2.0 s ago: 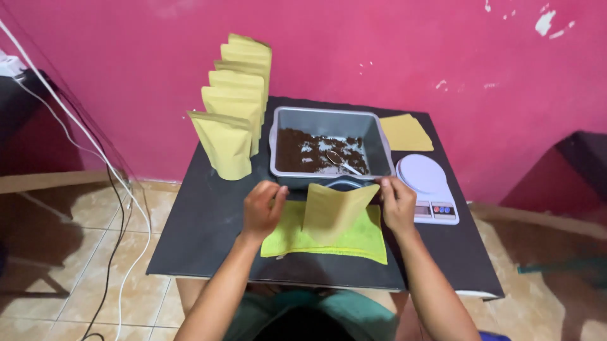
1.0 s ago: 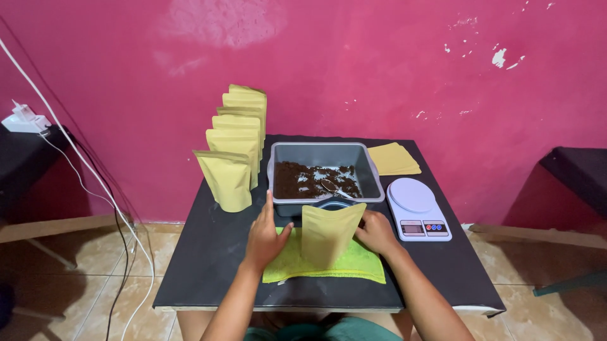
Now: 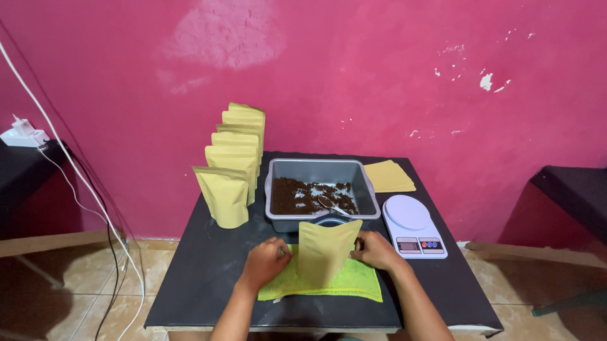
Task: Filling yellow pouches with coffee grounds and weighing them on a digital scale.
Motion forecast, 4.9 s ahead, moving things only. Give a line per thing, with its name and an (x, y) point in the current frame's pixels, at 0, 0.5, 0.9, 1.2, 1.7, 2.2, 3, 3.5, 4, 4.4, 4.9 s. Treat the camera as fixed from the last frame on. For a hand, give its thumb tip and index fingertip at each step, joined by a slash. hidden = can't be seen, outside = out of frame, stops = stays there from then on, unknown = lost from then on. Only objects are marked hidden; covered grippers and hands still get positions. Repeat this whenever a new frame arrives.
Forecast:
open yellow stand-up pouch: (326, 248) (326, 248) (326, 249) (330, 233) (337, 204) (326, 243) (326, 248) (326, 248) (347, 195) (337, 206) (325, 244)
left hand: (287, 252)/(282, 256) (290, 264)/(296, 255) (301, 263)/(300, 259) (303, 253)/(302, 248) (309, 227)/(305, 224) (310, 233)/(306, 219) (303, 264)/(299, 261) (300, 267)/(299, 263) (309, 225)/(308, 222) (309, 226)/(306, 222) (309, 231)/(307, 213)
right hand: (352, 255)/(355, 252) (355, 266)/(353, 259) (346, 263)/(345, 261) (351, 245)/(351, 246) (356, 225)/(357, 223) (350, 237)/(349, 218) (339, 277)/(342, 270) (341, 267)/(343, 270) (359, 225)/(357, 221) (355, 226)/(355, 226) (349, 230)/(350, 216)

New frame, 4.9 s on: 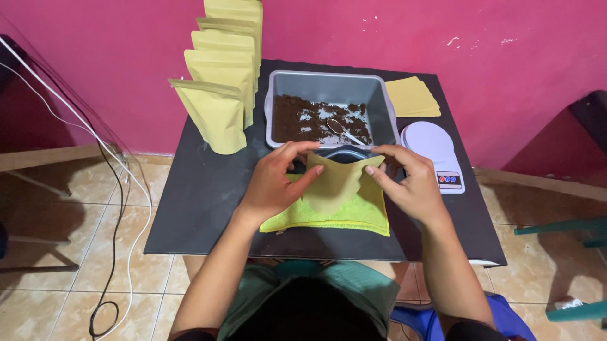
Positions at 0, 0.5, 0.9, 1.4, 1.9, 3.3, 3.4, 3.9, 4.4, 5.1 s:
open yellow stand-up pouch: (338, 181) (336, 181) (336, 181) (336, 181) (336, 181) (337, 182) (341, 175) (368, 134) (336, 179) (336, 183)
left hand: (321, 169)/(319, 146) (306, 185)/(300, 165) (311, 203)/(305, 186) (308, 204)/(306, 192) (307, 203)/(306, 193) (308, 190)/(308, 185) (311, 184)/(310, 181) (325, 153)/(323, 152) (323, 160)/(320, 143) (314, 202)/(308, 191)
right hand: (369, 169)/(373, 152) (364, 187)/(369, 168) (349, 205)/(355, 189) (350, 207)/(352, 197) (350, 207)/(351, 201) (357, 189)/(357, 194) (361, 183)/(359, 188) (388, 152)/(389, 154) (372, 163)/(375, 146) (347, 205)/(353, 190)

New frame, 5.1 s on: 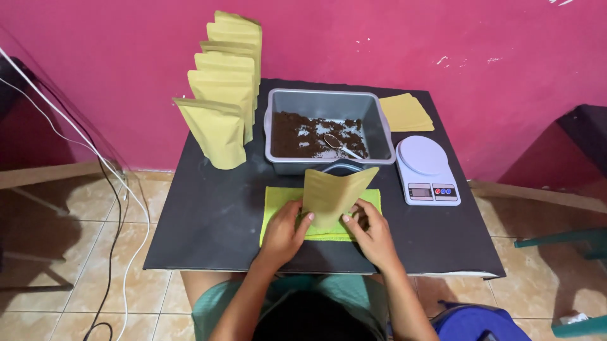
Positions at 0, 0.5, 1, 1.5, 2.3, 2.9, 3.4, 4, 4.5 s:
open yellow stand-up pouch: (334, 196) (334, 196) (343, 166) (364, 141) (339, 196) stops
left hand: (312, 215)/(306, 204) (306, 213)/(305, 207) (310, 189)/(310, 186) (317, 173)/(317, 168) (302, 200)/(291, 181) (303, 221)/(296, 204) (302, 222)/(297, 207) (296, 217)/(297, 208) (295, 218)/(296, 208)
right hand: (345, 218)/(350, 203) (348, 217)/(347, 211) (364, 189)/(363, 190) (377, 171)/(375, 170) (366, 196)/(380, 176) (347, 224)/(357, 200) (346, 225)/(355, 204) (346, 224)/(354, 210) (346, 224)/(353, 211)

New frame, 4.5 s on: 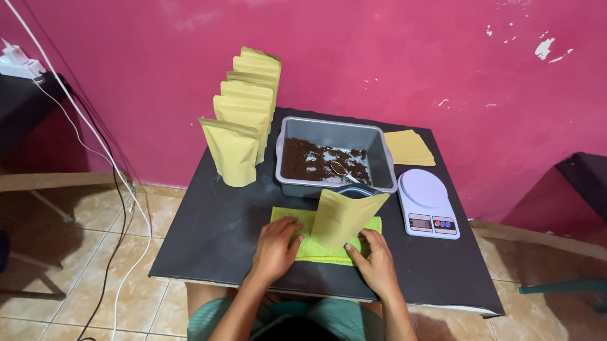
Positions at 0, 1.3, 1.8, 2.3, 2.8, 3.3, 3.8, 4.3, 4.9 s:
open yellow stand-up pouch: (342, 219) (359, 186) (358, 180) (339, 226) (339, 226) (339, 226) (339, 226) (339, 226) (355, 225)
left hand: (300, 237)/(302, 227) (325, 195)/(324, 193) (322, 190)/(320, 189) (326, 195)/(322, 175) (304, 216)/(302, 204) (298, 241)/(299, 231) (298, 242)/(300, 233) (298, 240)/(300, 231) (364, 223)/(366, 195)
right hand: (348, 246)/(357, 234) (382, 199)/(382, 197) (382, 192)/(383, 191) (372, 198)/(378, 176) (385, 212)/(387, 201) (355, 247)/(359, 240) (355, 246)/(358, 240) (355, 246)/(358, 240) (375, 215)/(374, 208)

